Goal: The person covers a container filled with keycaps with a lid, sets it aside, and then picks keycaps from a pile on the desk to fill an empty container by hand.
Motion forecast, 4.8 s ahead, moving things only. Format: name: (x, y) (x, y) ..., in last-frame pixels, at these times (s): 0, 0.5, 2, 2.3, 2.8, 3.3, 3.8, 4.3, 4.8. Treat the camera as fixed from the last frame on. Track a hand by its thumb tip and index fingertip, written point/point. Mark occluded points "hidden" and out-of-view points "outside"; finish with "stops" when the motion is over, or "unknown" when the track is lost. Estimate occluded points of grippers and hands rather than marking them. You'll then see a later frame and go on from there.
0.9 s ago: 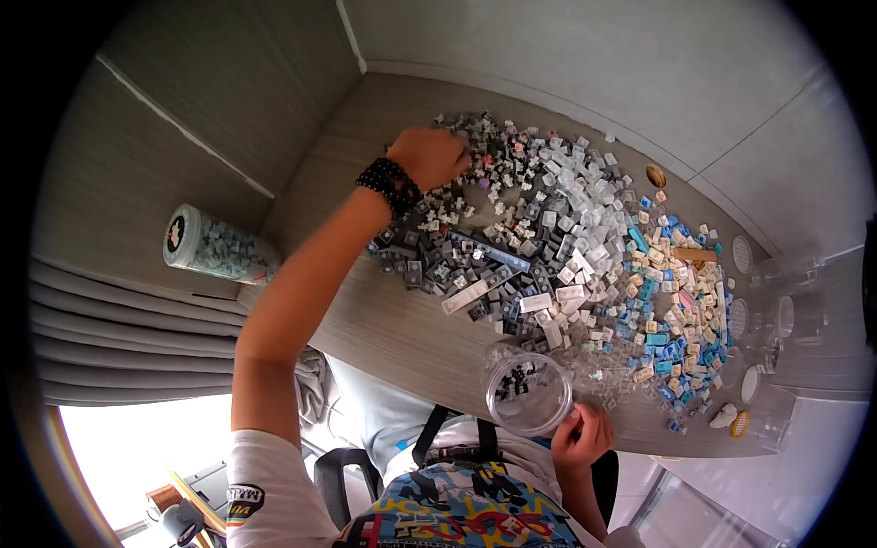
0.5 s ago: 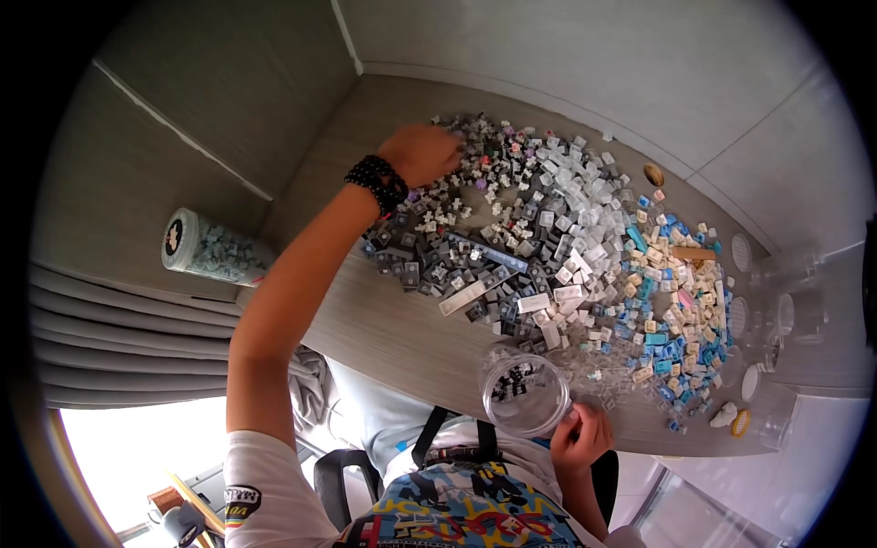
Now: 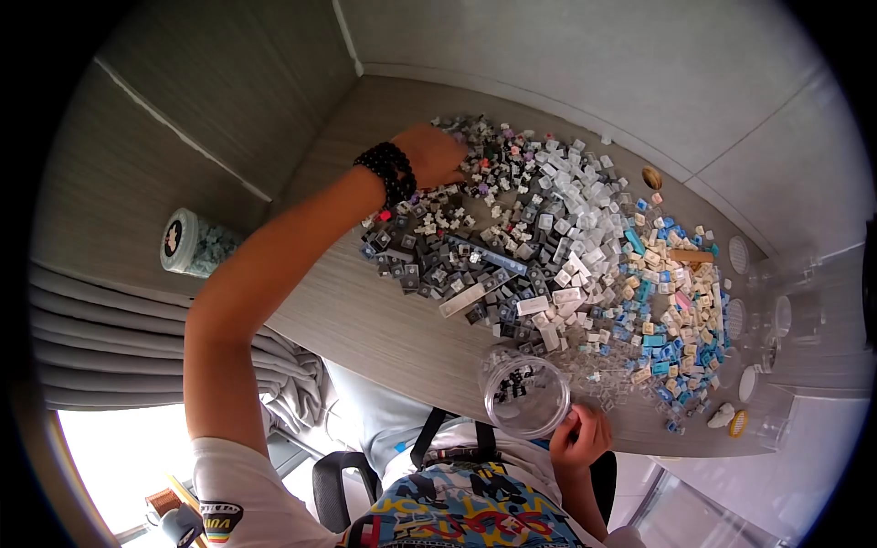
left hand: (459, 176)/(448, 161) (463, 162)/(444, 164) (483, 185)/(464, 179) (483, 197)/(470, 179) (471, 178)/(454, 174) (470, 180)/(465, 174) (434, 97)/(463, 112) (482, 153)/(472, 168) (483, 200)/(472, 189)

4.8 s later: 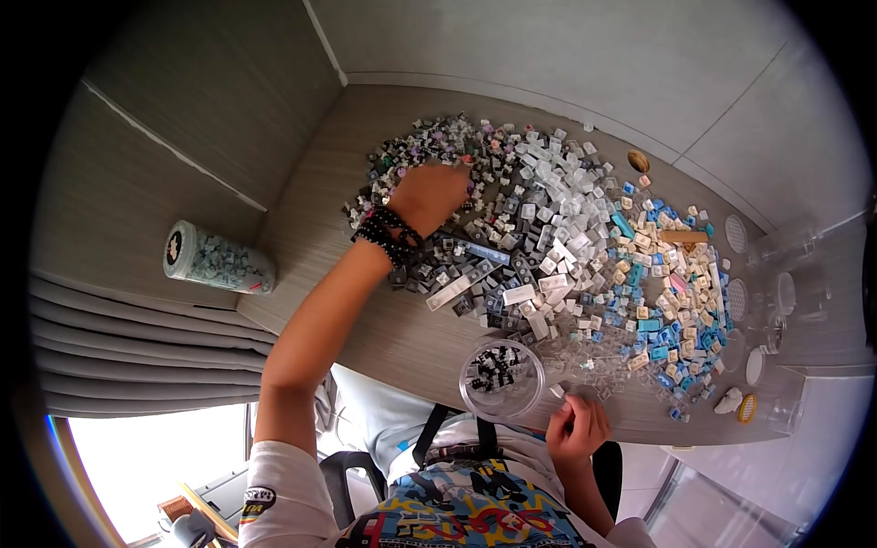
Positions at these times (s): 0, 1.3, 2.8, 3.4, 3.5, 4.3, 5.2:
handful of black and clear keyboard switches: hidden (400, 159) hidden (505, 365) (540, 375) (562, 366) (541, 373)
left hand: (465, 194)/(454, 185) (389, 128)/(402, 142) (476, 213)/(456, 201) (559, 405)/(525, 347) (602, 407)/(563, 362) (604, 382)/(583, 357) (568, 385)/(569, 361)

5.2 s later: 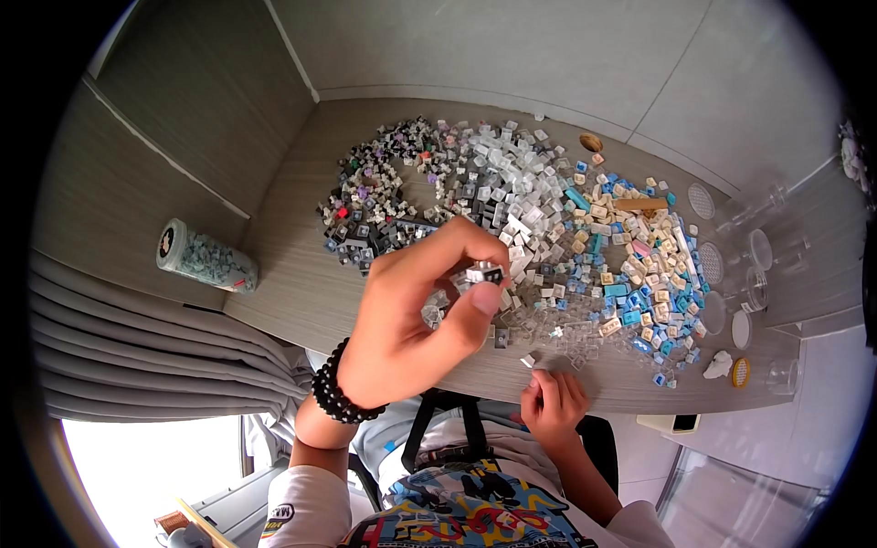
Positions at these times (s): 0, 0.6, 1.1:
left hand: (493, 295)/(493, 276) (491, 300)/(482, 301) (540, 281)/(523, 276)

